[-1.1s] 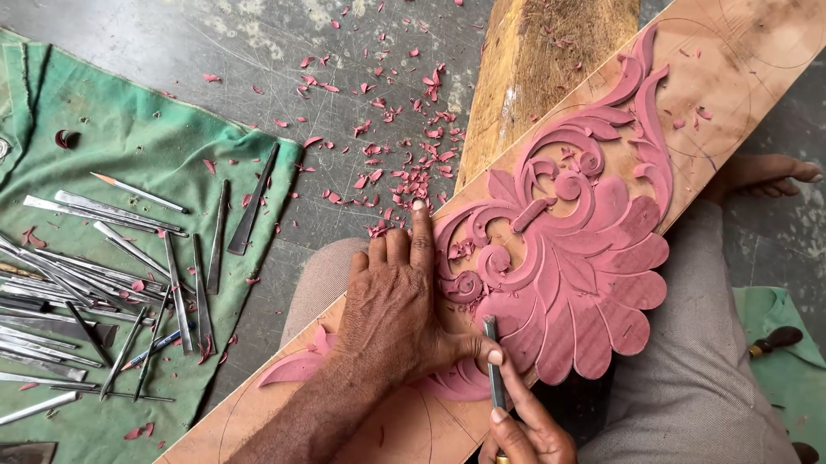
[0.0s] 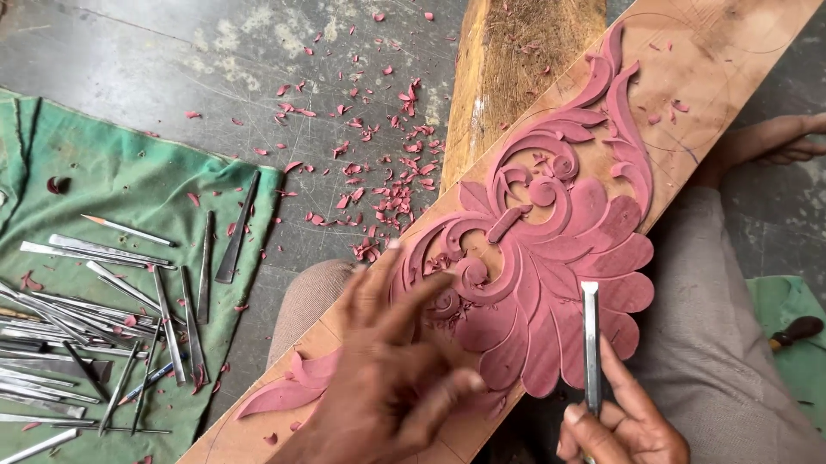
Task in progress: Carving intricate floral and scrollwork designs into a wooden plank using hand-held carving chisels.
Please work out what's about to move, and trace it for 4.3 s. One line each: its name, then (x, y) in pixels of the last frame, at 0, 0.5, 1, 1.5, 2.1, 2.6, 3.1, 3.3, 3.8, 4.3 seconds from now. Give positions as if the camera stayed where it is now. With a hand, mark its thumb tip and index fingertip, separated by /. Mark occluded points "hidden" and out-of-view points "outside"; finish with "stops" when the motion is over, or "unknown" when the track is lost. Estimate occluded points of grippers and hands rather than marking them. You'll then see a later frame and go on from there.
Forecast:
steel carving chisel with dark handle and brass ferrule: (592, 367) (638, 319) (496, 374) (495, 379) (498, 377) (485, 377) (484, 376) (487, 375) (608, 366) (550, 351)
left hand: (480, 386)/(459, 371) (396, 298)/(391, 277) (497, 338)/(416, 225) (508, 352)/(394, 213) (505, 362)/(392, 214) (501, 352)/(396, 213) (500, 352)/(395, 213) (501, 349)/(394, 212) (501, 323)/(394, 210) (479, 317)/(492, 257)
right hand: (576, 420)/(600, 351) (616, 376)/(633, 320) (486, 430)/(489, 368) (489, 428)/(487, 371) (490, 424)/(495, 355) (476, 422)/(479, 358) (475, 419)/(480, 355) (482, 406)/(485, 346) (606, 388)/(628, 318) (587, 398)/(560, 329)

